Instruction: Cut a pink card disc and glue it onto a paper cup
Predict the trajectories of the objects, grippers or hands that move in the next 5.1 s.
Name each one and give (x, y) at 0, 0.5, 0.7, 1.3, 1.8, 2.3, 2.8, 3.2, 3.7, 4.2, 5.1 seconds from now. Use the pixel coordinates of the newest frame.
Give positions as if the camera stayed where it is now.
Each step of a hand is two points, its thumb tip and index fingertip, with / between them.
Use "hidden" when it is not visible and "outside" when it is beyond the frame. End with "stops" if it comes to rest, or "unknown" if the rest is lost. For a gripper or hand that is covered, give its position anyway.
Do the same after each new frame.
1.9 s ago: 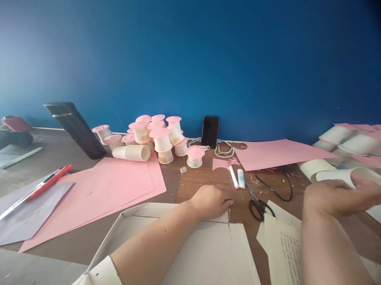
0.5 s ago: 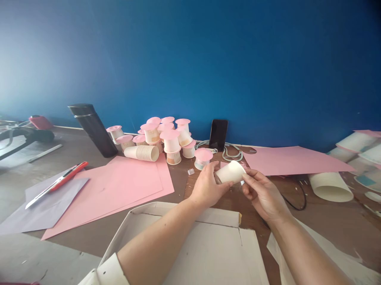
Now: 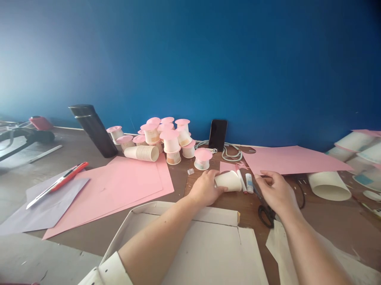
white paper cup: (229, 181) (227, 186) (227, 186) (227, 188) (228, 188) (228, 184) (226, 172) (228, 177) (228, 177) (226, 171) (226, 171)
white and pink marker: (242, 180) (242, 180) (242, 180) (242, 180) (239, 176) (255, 170) (268, 170) (264, 169) (277, 172) (250, 181) (279, 171)
white and blue glue stick: (249, 183) (249, 183) (249, 183) (249, 183) (249, 183) (249, 183) (249, 183) (249, 183) (249, 183) (243, 178) (265, 167)
small clear glue cap: (190, 171) (190, 171) (190, 171) (190, 171) (190, 171) (190, 171) (190, 171) (190, 171) (190, 171) (202, 174) (233, 183)
pink marker cap: (238, 168) (238, 168) (238, 168) (238, 168) (236, 168) (258, 154) (291, 175) (288, 175) (302, 177) (302, 181) (304, 191)
left hand: (226, 188)/(219, 173) (222, 194)/(221, 177) (221, 195)/(221, 178) (220, 196)/(222, 179) (222, 197)/(222, 179) (223, 195)/(222, 177) (222, 186)/(218, 165) (226, 191)/(218, 177) (234, 194)/(218, 169) (192, 170)/(191, 170) (236, 187)/(235, 180)
right hand: (257, 174)/(260, 173) (246, 177)/(256, 176) (245, 179)/(253, 177) (250, 177)/(250, 173) (239, 179)/(237, 179) (253, 169)/(250, 173) (260, 167)/(260, 166) (258, 166)/(253, 164) (265, 167)/(264, 165) (237, 178)/(246, 178) (268, 169)/(266, 166)

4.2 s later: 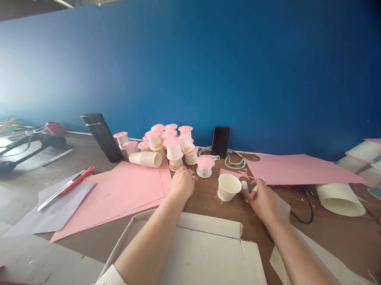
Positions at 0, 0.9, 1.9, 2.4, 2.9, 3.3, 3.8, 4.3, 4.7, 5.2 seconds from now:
white paper cup: (229, 188) (229, 188) (229, 188) (229, 188) (229, 188) (230, 185) (225, 180) (227, 176) stops
white and pink marker: (254, 191) (282, 185) hidden hidden (271, 186) (280, 184) (280, 182) (264, 185) (254, 194) (261, 224)
white and blue glue stick: (245, 188) (266, 181) (251, 186) (249, 186) (253, 184) (263, 179) (241, 175) stops
small clear glue cap: (204, 182) (235, 193) (229, 194) (232, 191) (235, 189) (249, 181) hidden hidden hidden hidden
pink marker cap: (307, 195) (308, 207) hidden hidden (292, 207) (288, 197) (290, 198) (296, 191) (274, 182) (237, 194)
left hand: (194, 177)/(193, 177) (238, 197)/(237, 190) (238, 198)/(235, 190) (239, 196)/(235, 188) (243, 196)/(238, 187) (227, 197)/(229, 185) (224, 190)/(226, 191) (230, 188)/(231, 180) (245, 203)/(239, 202) (227, 190)/(240, 181)
right hand: (240, 187)/(250, 187) (270, 181)/(269, 176) unknown

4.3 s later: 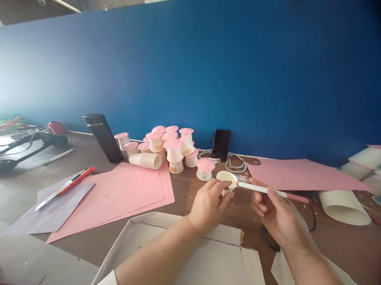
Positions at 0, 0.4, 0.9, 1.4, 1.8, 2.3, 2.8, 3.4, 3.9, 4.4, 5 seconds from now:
white paper cup: (227, 180) (226, 181) (226, 181) (226, 181) (226, 181) (224, 183) (232, 188) (231, 182) (239, 186) (249, 190) (238, 189)
white and pink marker: (265, 190) (254, 199) (261, 231) (263, 198) (296, 188) (251, 200) (271, 201) (281, 196) (269, 192) (286, 198) (266, 194)
pink marker cap: (298, 198) (275, 188) (238, 200) (233, 199) (229, 202) (230, 213) (232, 225) stops
left hand: (231, 193)/(231, 184) (245, 208)/(239, 207) (227, 195)/(240, 186) (234, 200)/(233, 199) (228, 205)/(231, 207) (236, 217)/(233, 211) (215, 182)/(220, 172) (219, 181)/(218, 187) (243, 201)/(234, 202) (240, 192)/(242, 198) (245, 197)/(246, 196)
right hand: (268, 185)/(251, 180) (252, 189)/(240, 195) (239, 202)/(252, 231) (240, 198)/(232, 192) (281, 185)/(270, 189) (232, 194)/(232, 181) (247, 185)/(247, 179) (260, 185)/(266, 170) (250, 185)/(257, 171) (266, 183)/(259, 171) (248, 184)/(253, 173)

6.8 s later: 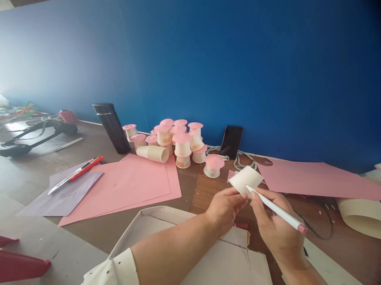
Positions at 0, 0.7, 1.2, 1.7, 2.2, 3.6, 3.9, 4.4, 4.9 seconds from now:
white and pink marker: (277, 209) (271, 208) (281, 213) (279, 211) (278, 210) (284, 212) (281, 209) (275, 205) (274, 206)
left hand: (253, 194)/(253, 188) (246, 190)/(247, 192) (251, 194)/(244, 190) (253, 194)/(250, 190) (255, 193)/(251, 191) (245, 188)/(247, 195) stops

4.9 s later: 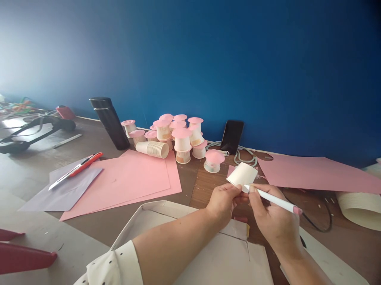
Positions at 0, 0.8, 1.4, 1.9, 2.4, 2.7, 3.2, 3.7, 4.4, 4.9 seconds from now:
white and pink marker: (274, 199) (287, 203) (278, 200) (275, 198) (273, 198) (270, 198) (293, 204) (285, 202) (283, 202) (279, 201)
left hand: (243, 184)/(245, 189) (241, 183)/(244, 187) (243, 186)/(246, 190) (244, 185)/(246, 190) (244, 185)/(246, 190) (243, 185)/(244, 190) (237, 184)/(238, 185) (241, 184)/(242, 186) (247, 183)/(242, 189) (248, 185)/(246, 187)
right hand: (253, 187)/(252, 188) (258, 187)/(258, 186) (254, 187)/(254, 186) (255, 187)/(253, 188) (252, 188)/(251, 189) (249, 190)/(248, 191) (266, 188)/(265, 185) (259, 188)/(259, 185) (258, 189)/(257, 185) (256, 189)/(255, 187)

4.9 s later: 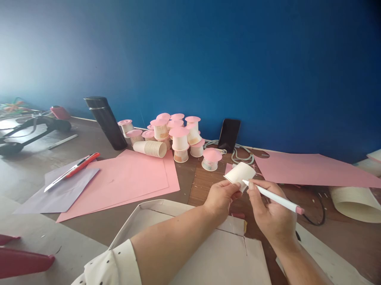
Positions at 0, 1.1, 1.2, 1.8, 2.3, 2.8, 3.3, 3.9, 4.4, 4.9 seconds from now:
left hand: (244, 182)/(243, 184) (246, 182)/(245, 188) (246, 182)/(245, 188) (245, 183)/(245, 186) (245, 182)/(243, 184) (244, 181)/(240, 185) (240, 181)/(238, 183) (236, 181)/(237, 181) stops

